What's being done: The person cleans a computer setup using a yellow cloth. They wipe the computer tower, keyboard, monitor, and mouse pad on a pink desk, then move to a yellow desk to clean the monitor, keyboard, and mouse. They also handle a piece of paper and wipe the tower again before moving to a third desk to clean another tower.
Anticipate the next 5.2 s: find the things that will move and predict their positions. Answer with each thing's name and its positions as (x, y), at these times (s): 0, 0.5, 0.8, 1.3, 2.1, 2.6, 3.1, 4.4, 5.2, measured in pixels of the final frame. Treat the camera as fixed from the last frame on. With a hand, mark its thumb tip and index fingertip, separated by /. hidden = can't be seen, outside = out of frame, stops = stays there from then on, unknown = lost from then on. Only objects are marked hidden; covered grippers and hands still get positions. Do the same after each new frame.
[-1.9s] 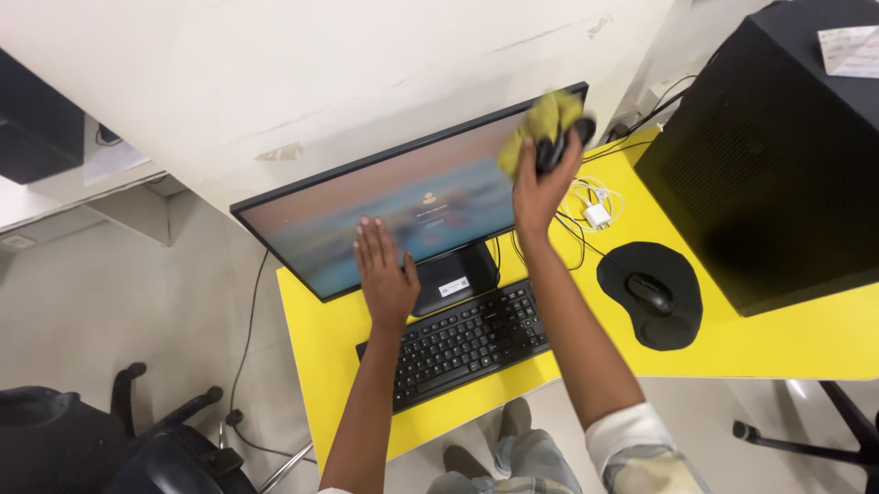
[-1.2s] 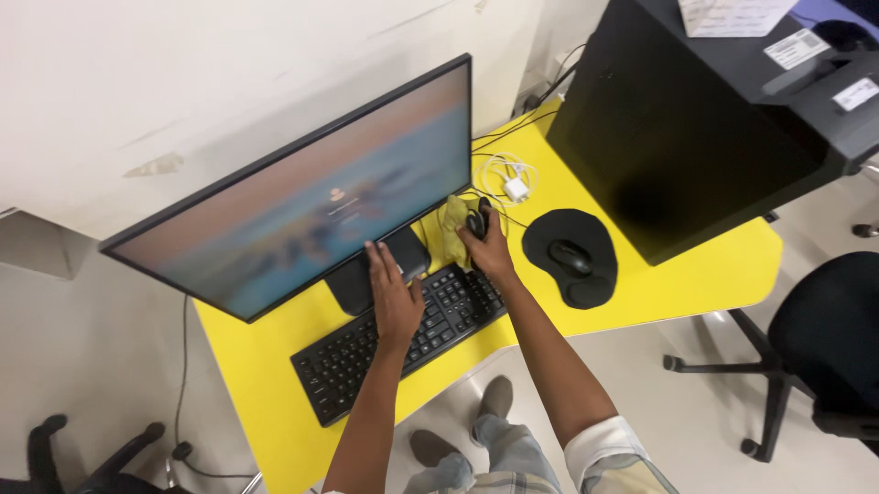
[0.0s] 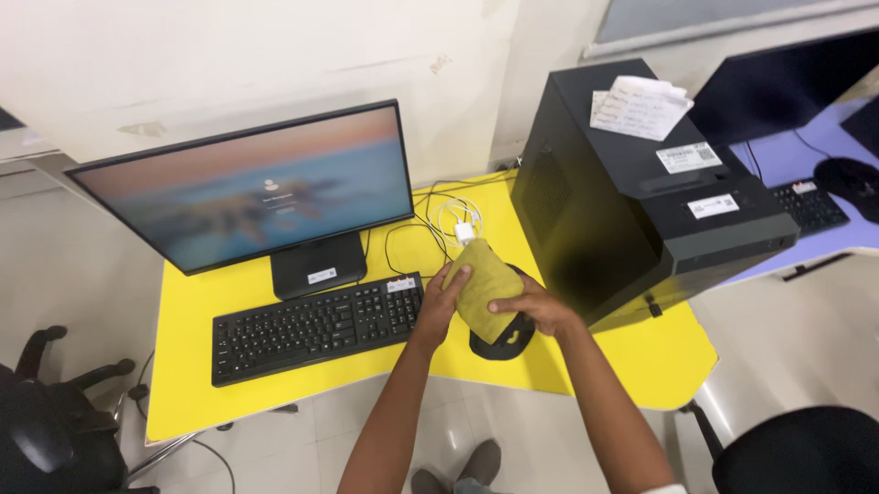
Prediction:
yellow cloth with black trim: (485, 290) (495, 288) (525, 264) (498, 292) (487, 286) (495, 287) (480, 310) (486, 322) (491, 277)
black wired mouse: (492, 303) (492, 303) (492, 303) (490, 309) (482, 308) (485, 307) (480, 327) (499, 289) (490, 299)
left hand: (466, 266)/(470, 258) (477, 297)/(473, 280) (502, 321)/(458, 287) (516, 327)/(468, 288) (506, 324)/(459, 288) (506, 324)/(464, 288) (466, 316)/(467, 299) (474, 311)/(468, 306) (500, 320)/(476, 293)
right hand: (488, 307)/(483, 273) (495, 317)/(502, 272) (534, 291)/(540, 248) (518, 319)/(495, 291) (503, 307)/(482, 284) (506, 315)/(487, 288) (496, 320)/(490, 298) (498, 304)/(508, 271) (508, 287)/(493, 263)

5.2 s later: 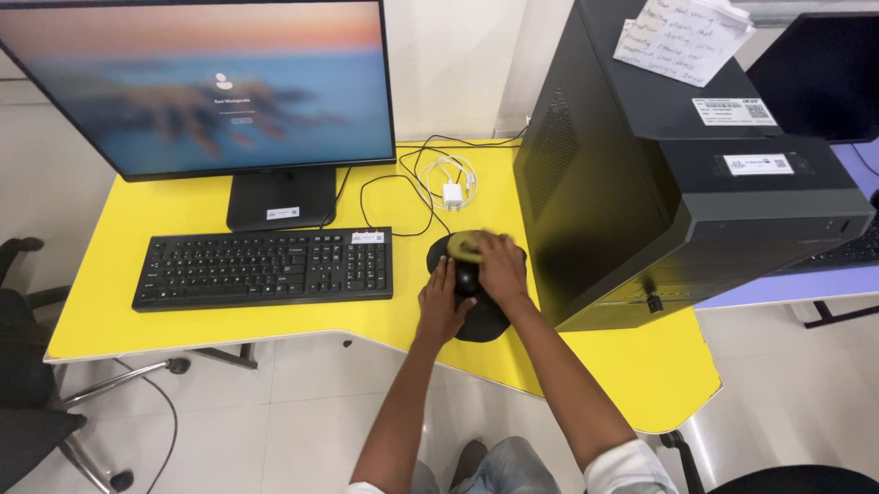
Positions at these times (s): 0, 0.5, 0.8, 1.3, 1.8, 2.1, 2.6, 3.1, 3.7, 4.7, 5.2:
yellow cloth with black trim: (468, 247) (479, 282) (475, 303) (707, 289) (772, 231) (849, 183) outside outside (764, 328) (481, 314) (268, 405)
left hand: (470, 299)/(449, 264) (458, 308)/(449, 261) (472, 300)/(444, 255) (658, 294)/(640, 203) (731, 287)/(714, 219) (752, 286)/(727, 215) (745, 275)/(710, 210) (698, 312)/(653, 245) (645, 314)/(609, 276) (414, 354)/(410, 326) (223, 436)/(248, 402)
right hand: (486, 262)/(474, 231) (492, 315)/(475, 278) (486, 326)/(492, 297) (675, 337)/(715, 317) (768, 278)/(785, 222) (873, 209)/outside outside (815, 340)/outside (712, 346)/(810, 320) (495, 328)/(498, 293) (286, 398)/(282, 349)

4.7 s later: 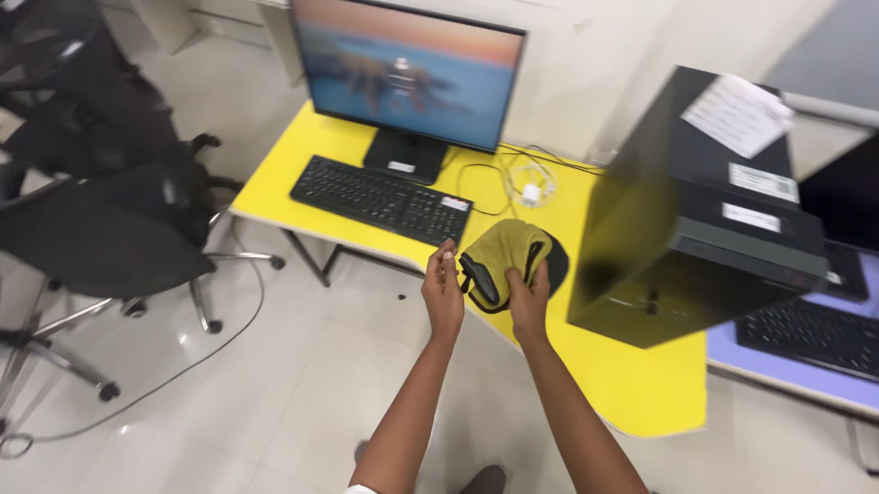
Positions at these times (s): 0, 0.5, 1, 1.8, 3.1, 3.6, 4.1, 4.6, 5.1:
yellow cloth with black trim: (504, 258) (354, 247) (245, 228) (182, 114) (94, 34) outside outside outside outside
left hand: (449, 254)/(453, 242) (328, 247)/(343, 244) (210, 224)/(229, 222) (153, 111)/(166, 112) (62, 19)/(76, 35) outside outside outside outside
right hand: (510, 270)/(522, 249) (366, 245)/(373, 220) (246, 214)/(254, 207) (187, 105)/(205, 105) (98, 30)/(115, 36) outside outside outside outside

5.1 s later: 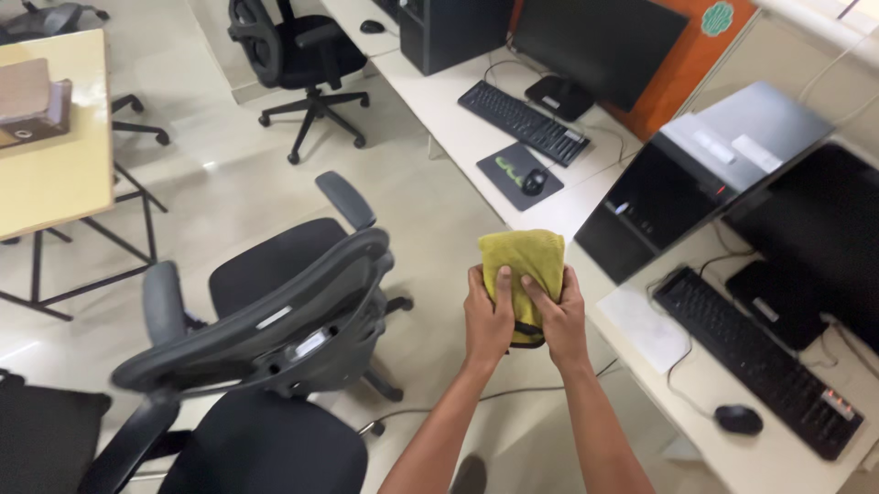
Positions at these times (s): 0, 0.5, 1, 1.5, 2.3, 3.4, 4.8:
yellow cloth with black trim: (522, 279) (501, 159) (477, 75) (447, 27) outside outside outside
left hand: (505, 264)/(498, 265) (488, 143)/(483, 154) (462, 59)/(461, 71) (435, 8)/(435, 24) outside outside outside
right hand: (528, 277)/(538, 264) (507, 161)/(514, 155) (482, 76)/(486, 73) (452, 24)/(456, 25) outside outside outside

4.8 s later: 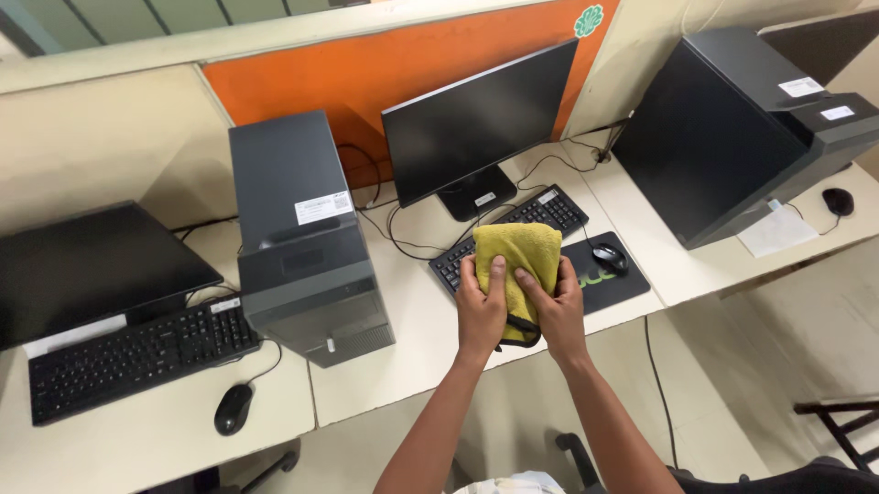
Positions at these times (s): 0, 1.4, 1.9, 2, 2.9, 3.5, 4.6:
yellow cloth with black trim: (516, 274) (532, 255) (538, 245) (543, 244) (537, 234) (547, 238) (496, 218)
left hand: (500, 262)/(494, 263) (516, 241)/(509, 242) (523, 229)/(515, 231) (527, 226)/(518, 229) (524, 220)/(516, 224) (531, 225)/(521, 229) (479, 212)/(467, 216)
right hand: (522, 273)/(532, 258) (535, 253)/(547, 238) (540, 247)/(551, 230) (545, 247)/(556, 226) (541, 241)/(544, 218) (551, 252)/(552, 231) (505, 231)/(500, 207)

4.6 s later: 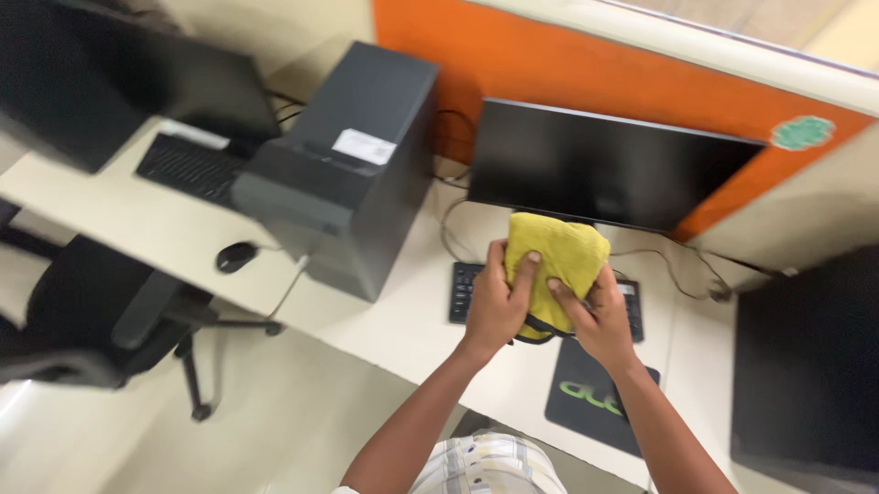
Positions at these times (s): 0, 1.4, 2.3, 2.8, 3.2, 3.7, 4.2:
yellow cloth with black trim: (554, 269) (401, 216) (368, 254) (370, 255) (387, 234) (392, 209) (400, 222)
left hand: (536, 255)/(524, 251) (375, 283)/(336, 270) (397, 293)/(351, 280) (400, 295)/(354, 282) (399, 288)/(365, 266) (391, 267)/(343, 231) (395, 269)/(352, 230)
right hand: (556, 286)/(566, 258) (424, 238)/(416, 199) (396, 273)/(350, 254) (401, 274)/(355, 254) (413, 253)/(375, 225) (375, 242)/(385, 201) (391, 257)/(392, 226)

